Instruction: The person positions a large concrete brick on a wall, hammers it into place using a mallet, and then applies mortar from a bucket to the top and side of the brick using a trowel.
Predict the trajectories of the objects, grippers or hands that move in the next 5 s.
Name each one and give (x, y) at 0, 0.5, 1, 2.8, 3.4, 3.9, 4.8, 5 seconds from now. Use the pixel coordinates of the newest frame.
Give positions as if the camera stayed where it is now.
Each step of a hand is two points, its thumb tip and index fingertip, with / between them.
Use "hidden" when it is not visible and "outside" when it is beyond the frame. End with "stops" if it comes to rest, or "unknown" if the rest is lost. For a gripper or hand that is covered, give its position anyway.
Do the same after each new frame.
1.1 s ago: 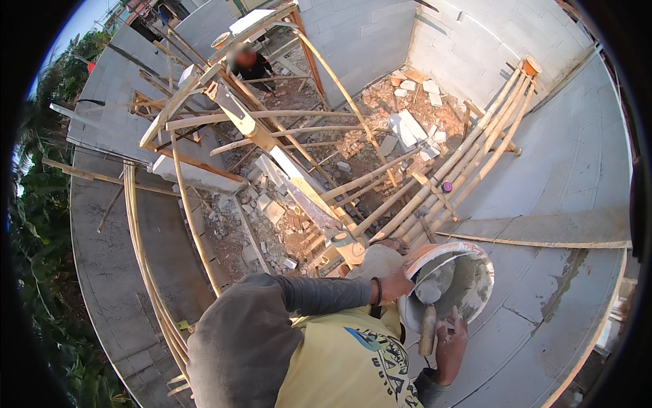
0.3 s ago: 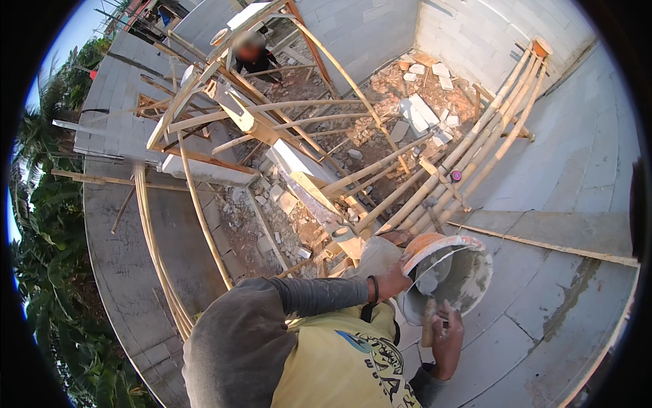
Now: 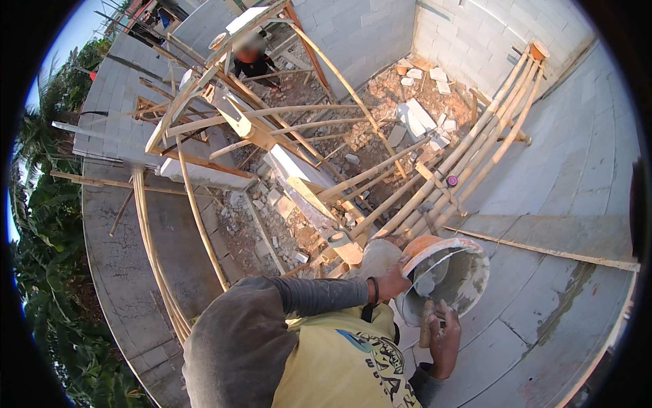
mortar bucket: (444, 280) (450, 262) (466, 218) (432, 270) (441, 254) (464, 230) (425, 177) (381, 193)
wooden-handled trowel: (427, 299) (440, 280) (458, 237) (427, 284) (434, 265) (457, 245) (439, 190) (400, 201)
left hand: (409, 285)/(413, 259) (416, 265)/(423, 255) (451, 218)/(456, 218) (386, 257)/(384, 242) (319, 294)/(318, 289) (328, 286)/(336, 293) (363, 302)/(361, 302) (340, 285)/(345, 285)
right hand: (434, 318)/(443, 304) (450, 316)/(457, 311) (415, 335)/(410, 335) (457, 283)/(449, 285) (458, 263)/(454, 264) (486, 234)/(482, 234) (431, 162)/(431, 164) (387, 184)/(383, 183)

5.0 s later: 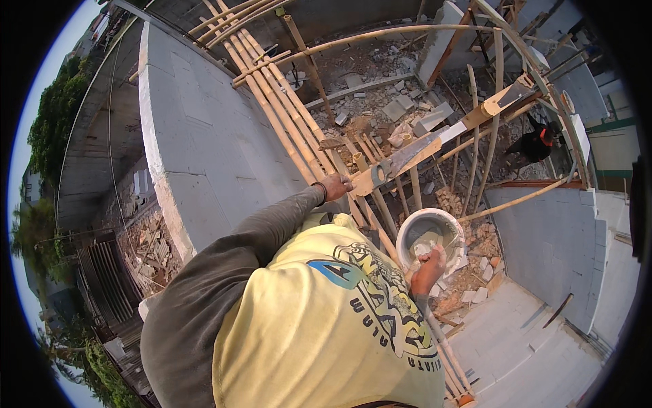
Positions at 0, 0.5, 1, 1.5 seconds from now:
mortar bucket: (430, 241) (340, 112) (273, 74) (256, 69)
wooden-handled trowel: (420, 255) (337, 122) (271, 84) (260, 80)
left hand: (356, 186)/(351, 188) (378, 118)/(378, 136) (284, 66)/(290, 78) (237, 57)/(247, 63)
right hand: (437, 248)/(437, 243) (358, 124)/(372, 111) (326, 100)/(336, 97) (354, 162)/(358, 163)

